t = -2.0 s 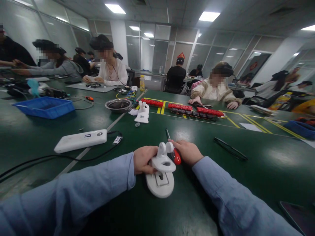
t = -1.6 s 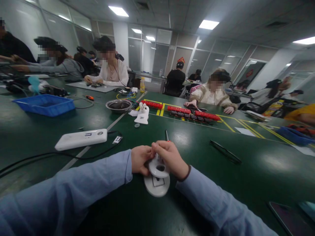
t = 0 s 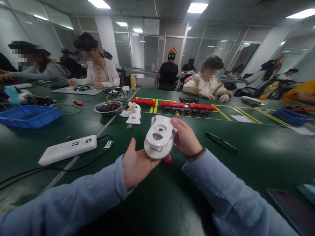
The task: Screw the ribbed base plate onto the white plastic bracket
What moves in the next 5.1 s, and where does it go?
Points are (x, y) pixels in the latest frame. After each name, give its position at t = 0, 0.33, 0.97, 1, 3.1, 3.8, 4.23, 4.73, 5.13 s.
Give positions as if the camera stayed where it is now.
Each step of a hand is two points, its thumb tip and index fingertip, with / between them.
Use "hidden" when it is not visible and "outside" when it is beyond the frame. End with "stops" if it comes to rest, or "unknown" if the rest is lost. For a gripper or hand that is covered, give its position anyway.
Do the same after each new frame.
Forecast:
white plastic clip with ribbed base plate: (159, 138) (146, 149) (156, 169) (150, 176) (151, 187) (151, 187) (147, 195) (147, 195) (153, 183)
small white two-pronged bracket: hidden (181, 146) (181, 146) (181, 146) (150, 161) (147, 166) (150, 168) (150, 168) (155, 160)
round metal washer: hidden hidden hidden hidden hidden hidden hidden (144, 151) (169, 130)
left hand: (138, 136)/(158, 138) (144, 145)/(153, 139) (129, 137)/(129, 143) (128, 137)/(128, 142) (145, 181)/(153, 164) (145, 181)/(147, 169) (119, 142)/(142, 141) (138, 127)/(144, 135) (143, 177)/(151, 156)
right hand: (171, 119)/(170, 119) (158, 134)/(159, 127) (162, 137)/(161, 136) (156, 142)/(156, 142) (146, 167)/(143, 155) (144, 142)/(144, 167) (157, 139)/(147, 152) (150, 153)/(147, 152) (171, 133)/(170, 131)

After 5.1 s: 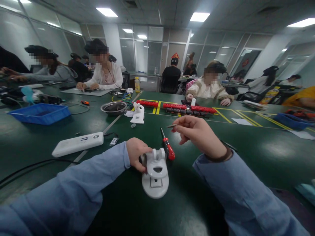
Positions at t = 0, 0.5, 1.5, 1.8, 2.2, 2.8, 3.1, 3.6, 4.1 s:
red and black screwdriver: (167, 146) (167, 146) (167, 146) (167, 146) (167, 144) (188, 121) (206, 109) (227, 114) (229, 119)
white plastic clip with ribbed base plate: (156, 176) (156, 147) (154, 151) (153, 164) stops
small white two-pronged bracket: (158, 155) (154, 128) (154, 129) hidden hidden hidden hidden hidden hidden
round metal washer: (172, 126) (158, 142) (153, 142) hidden hidden hidden hidden hidden hidden
small dark screw: hidden hidden hidden hidden hidden hidden hidden (155, 134) (157, 145)
left hand: (146, 171)/(154, 152) (151, 143)/(149, 150) (150, 146)/(146, 151) (155, 153)/(145, 158) (143, 133)/(143, 140) unknown
right hand: (174, 128)/(173, 126) (161, 143)/(162, 143) (157, 143)/(159, 139) (157, 151)/(161, 145) (167, 136)/(171, 137) (190, 117)/(186, 113) (198, 109)/(198, 106) (234, 100)/(223, 108) (237, 105)/(226, 114)

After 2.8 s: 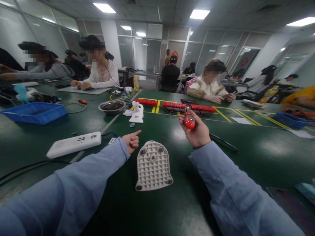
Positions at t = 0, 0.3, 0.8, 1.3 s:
red and black screwdriver: (189, 120) (209, 109) (235, 113) (238, 119)
small dark screw: hidden hidden (155, 135) (158, 146)
right hand: (191, 116)/(187, 112) (200, 108)/(201, 105) (243, 99)/(229, 107) (246, 104)/(234, 113)

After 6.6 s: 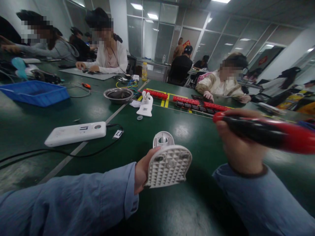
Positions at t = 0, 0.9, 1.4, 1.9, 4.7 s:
red and black screwdriver: (256, 129) (189, 141) stops
white plastic clip with ribbed base plate: (167, 163) (176, 194) (176, 194) (185, 184) (172, 201)
small white two-pronged bracket: hidden (178, 167) hidden hidden (226, 156)
left hand: (162, 145)/(177, 158) (164, 182)/(172, 167) (162, 180)/(168, 145) (162, 167)/(165, 136) (147, 134)/(152, 138)
right hand: (216, 124)/(219, 116) (178, 139)/(168, 163) (191, 131)/(190, 138) (179, 129)/(173, 131) (241, 142)/(225, 140)

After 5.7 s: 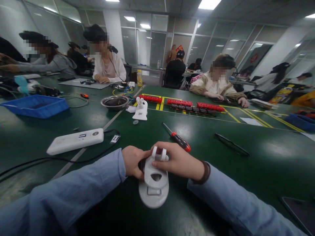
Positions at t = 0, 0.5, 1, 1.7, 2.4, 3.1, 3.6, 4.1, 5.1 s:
red and black screwdriver: (177, 138) (177, 138) (177, 138) (177, 138) (177, 138) (177, 138) (177, 138) (177, 138) (260, 99)
white plastic clip with ribbed base plate: (154, 182) (154, 184) (155, 188) (155, 188) (155, 170) (155, 159) (155, 160) (164, 164) (165, 166)
small white two-pronged bracket: (159, 155) (158, 158) (155, 161) hidden hidden (153, 133) (155, 134) hidden hidden
round metal washer: hidden hidden hidden (154, 152) (189, 134) (154, 152) (155, 154) hidden hidden
left hand: (149, 175)/(152, 162) (148, 176)/(152, 159) (129, 127)/(141, 135) (156, 133)/(164, 133) unknown
right hand: (153, 165)/(152, 158) (167, 138)/(147, 144) (154, 154)/(142, 152) (154, 160)/(158, 153) (192, 139)/(189, 127) (160, 153)/(160, 153) (162, 152)/(163, 148) (168, 146)/(168, 145) (243, 102)/(233, 99)

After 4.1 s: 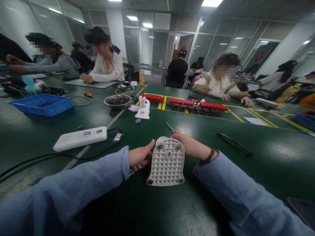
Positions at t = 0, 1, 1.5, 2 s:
red and black screwdriver: (175, 132) (266, 95) (271, 119) (267, 125)
small dark screw: hidden hidden (158, 134) (156, 141)
right hand: (170, 144)/(171, 143) (248, 99)/(237, 95) (267, 106)/(247, 113) (261, 115)/(247, 117)

